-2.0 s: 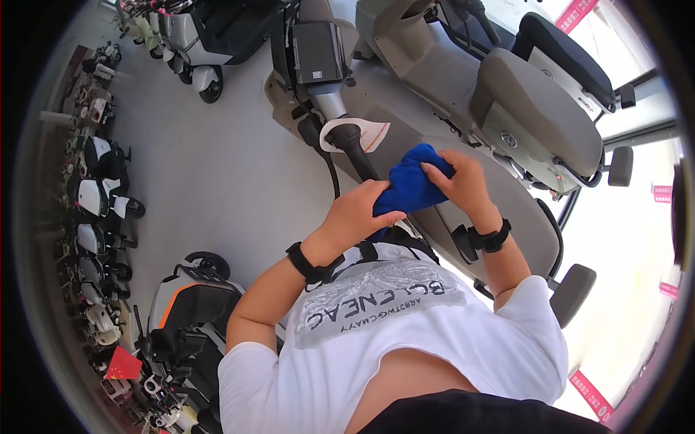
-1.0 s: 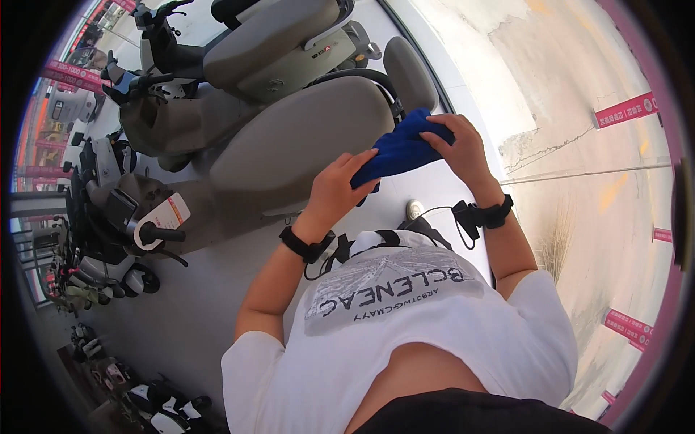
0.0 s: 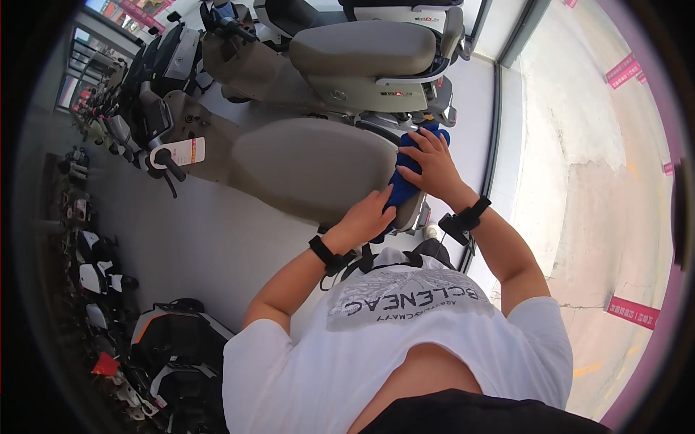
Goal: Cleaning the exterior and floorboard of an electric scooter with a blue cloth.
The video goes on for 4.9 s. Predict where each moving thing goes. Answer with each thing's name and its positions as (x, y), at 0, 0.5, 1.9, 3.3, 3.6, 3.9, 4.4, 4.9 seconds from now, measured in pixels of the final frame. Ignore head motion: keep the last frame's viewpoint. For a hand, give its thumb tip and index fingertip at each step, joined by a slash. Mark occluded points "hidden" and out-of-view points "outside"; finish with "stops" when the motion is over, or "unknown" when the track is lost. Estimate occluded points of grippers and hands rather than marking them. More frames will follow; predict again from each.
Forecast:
blue cloth: (408, 168) (399, 179) (395, 187) (388, 180) (389, 177) (394, 176) (399, 167) (401, 181)
left hand: (392, 210)/(388, 186) (403, 213)/(391, 193) (400, 183)/(391, 187) (388, 188)/(382, 193) (388, 194)/(385, 193) (394, 201)/(386, 190) (401, 206)/(398, 178) (407, 208)/(377, 192)
right hand: (403, 169)/(404, 150) (408, 185)/(395, 174) (400, 169)/(394, 168) (393, 163)/(398, 166) (396, 161)/(397, 165) (412, 158)/(405, 159) (426, 163)/(410, 161) (416, 166)/(395, 158)

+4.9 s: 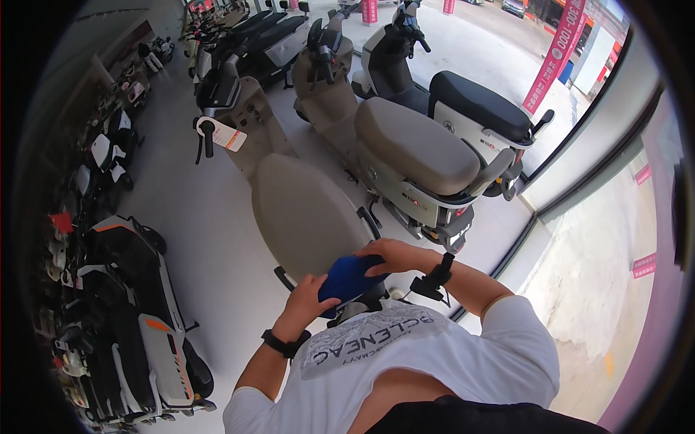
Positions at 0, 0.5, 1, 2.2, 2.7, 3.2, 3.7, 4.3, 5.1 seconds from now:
blue cloth: (350, 278) (337, 262) (337, 278) (338, 274) (338, 275) (338, 277) (345, 270) (345, 274) (364, 277)
left hand: (338, 301)/(326, 274) (325, 287)/(310, 266) (324, 295)/(323, 281) (323, 284)/(325, 287) (327, 282)/(328, 290) (319, 292)/(318, 292) (331, 280)/(330, 285) (327, 296)/(329, 283) (341, 302)/(358, 292)
right hand: (370, 274)/(358, 258) (371, 248)/(359, 236) (359, 273)/(350, 264) (354, 261)/(352, 261) (354, 261)/(355, 263) (352, 263)/(345, 264) (360, 258)/(357, 260) (368, 273)/(357, 266) (383, 278)/(393, 258)

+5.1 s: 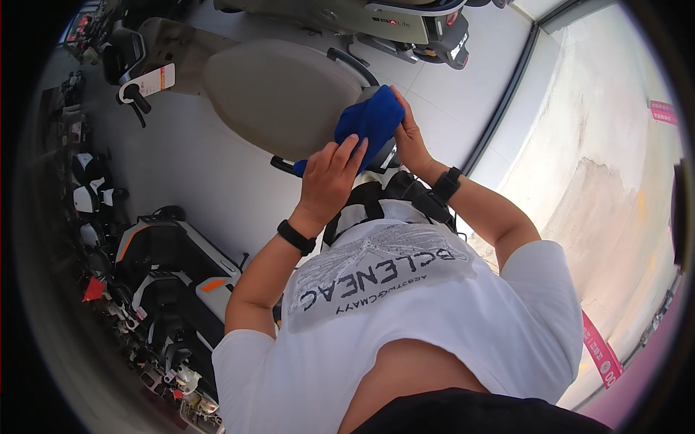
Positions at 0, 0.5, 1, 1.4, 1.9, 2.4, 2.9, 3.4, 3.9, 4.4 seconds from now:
blue cloth: (365, 125) (350, 150) (376, 101) (346, 166) (311, 181) (279, 162) (312, 172) (325, 174) (326, 172) (331, 169)
left hand: (351, 166)/(364, 145) (357, 177)/(366, 161) (358, 143)/(380, 124) (341, 197)/(345, 181) (284, 188)/(298, 179) (269, 168)/(275, 156) (296, 179)/(304, 167) (313, 185)/(318, 174) (316, 184)/(322, 170) (324, 185)/(329, 170)
right hand: (389, 116)/(391, 88) (363, 158)/(360, 141) (392, 100)/(396, 76) (361, 159)/(365, 139) (342, 197)/(328, 184) (286, 173)/(277, 159) (342, 184)/(333, 169) (342, 185)/(334, 167) (347, 181)/(341, 164) (343, 176)/(346, 161)

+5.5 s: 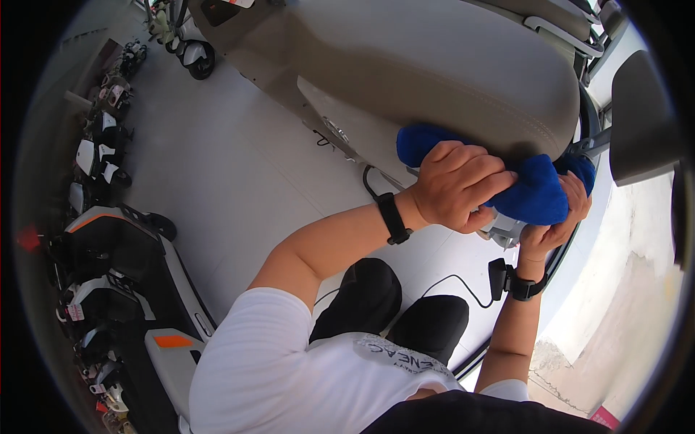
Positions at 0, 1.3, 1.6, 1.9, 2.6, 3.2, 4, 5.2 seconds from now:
blue cloth: (516, 184) (440, 164) (451, 165) (407, 154) (349, 107) (327, 85) (376, 156) (436, 197)
left hand: (486, 198)/(509, 178) (413, 167)/(424, 151) (428, 176)/(438, 158) (385, 154)/(386, 132) (338, 109)/(334, 85) (320, 85)/(308, 65) (379, 157)/(381, 140) (416, 206)/(427, 190)
right hand: (543, 206)/(554, 180) (464, 195)/(469, 163) (472, 193)/(487, 159) (432, 194)/(424, 160) (374, 139)/(352, 107) (338, 113)/(317, 90) (393, 180)/(380, 164) (459, 221)/(450, 202)

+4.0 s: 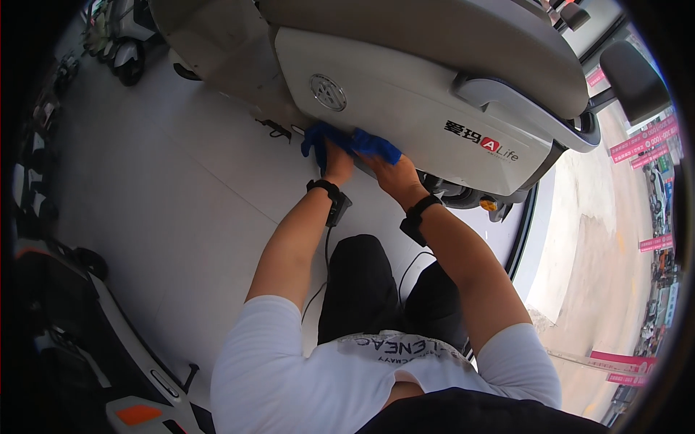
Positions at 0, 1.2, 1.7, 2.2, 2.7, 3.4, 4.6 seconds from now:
blue cloth: (347, 143) (428, 178) (429, 184) (470, 194) (474, 144) (469, 177) (519, 154)
left hand: (345, 146)/(349, 127) (404, 192)/(416, 173) (394, 193)/(410, 177) (440, 205)/(460, 188) (436, 150)/(456, 122) (448, 178)/(472, 168) (518, 176)/(543, 161)
right hand: (376, 165)/(360, 148) (457, 200)/(447, 181) (461, 205)/(451, 186) (496, 208)/(491, 187) (494, 157)/(502, 126) (482, 197)/(494, 177) (513, 157)/(528, 139)

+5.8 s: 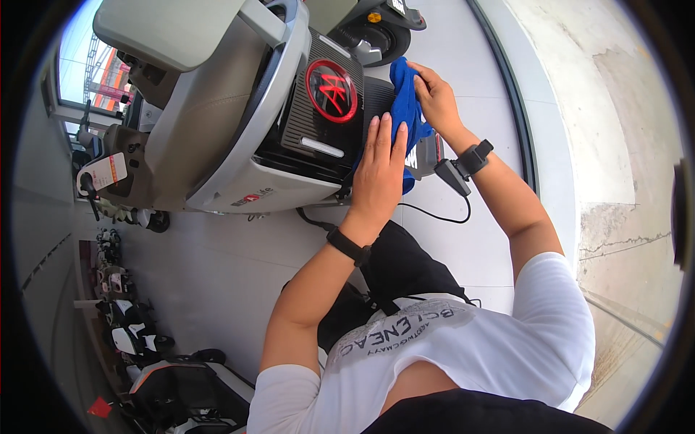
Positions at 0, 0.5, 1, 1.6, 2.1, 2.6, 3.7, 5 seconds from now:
blue cloth: (404, 117) (393, 145) (389, 136) (395, 144) (414, 145) (432, 197) (446, 209) (276, 189)
left hand: (391, 157)/(402, 124) (383, 180)/(391, 153) (385, 162)/(383, 142) (398, 188)/(407, 167) (411, 186)/(412, 166) (422, 226)/(433, 218) (427, 222)/(442, 216) (234, 196)/(219, 193)
right hand: (410, 81)/(403, 68) (374, 119)/(368, 95) (366, 106)/(369, 81) (393, 115)/(403, 99) (412, 134)/(413, 122) (432, 185)/(437, 177) (448, 187)/(449, 188) (315, 151)/(299, 129)

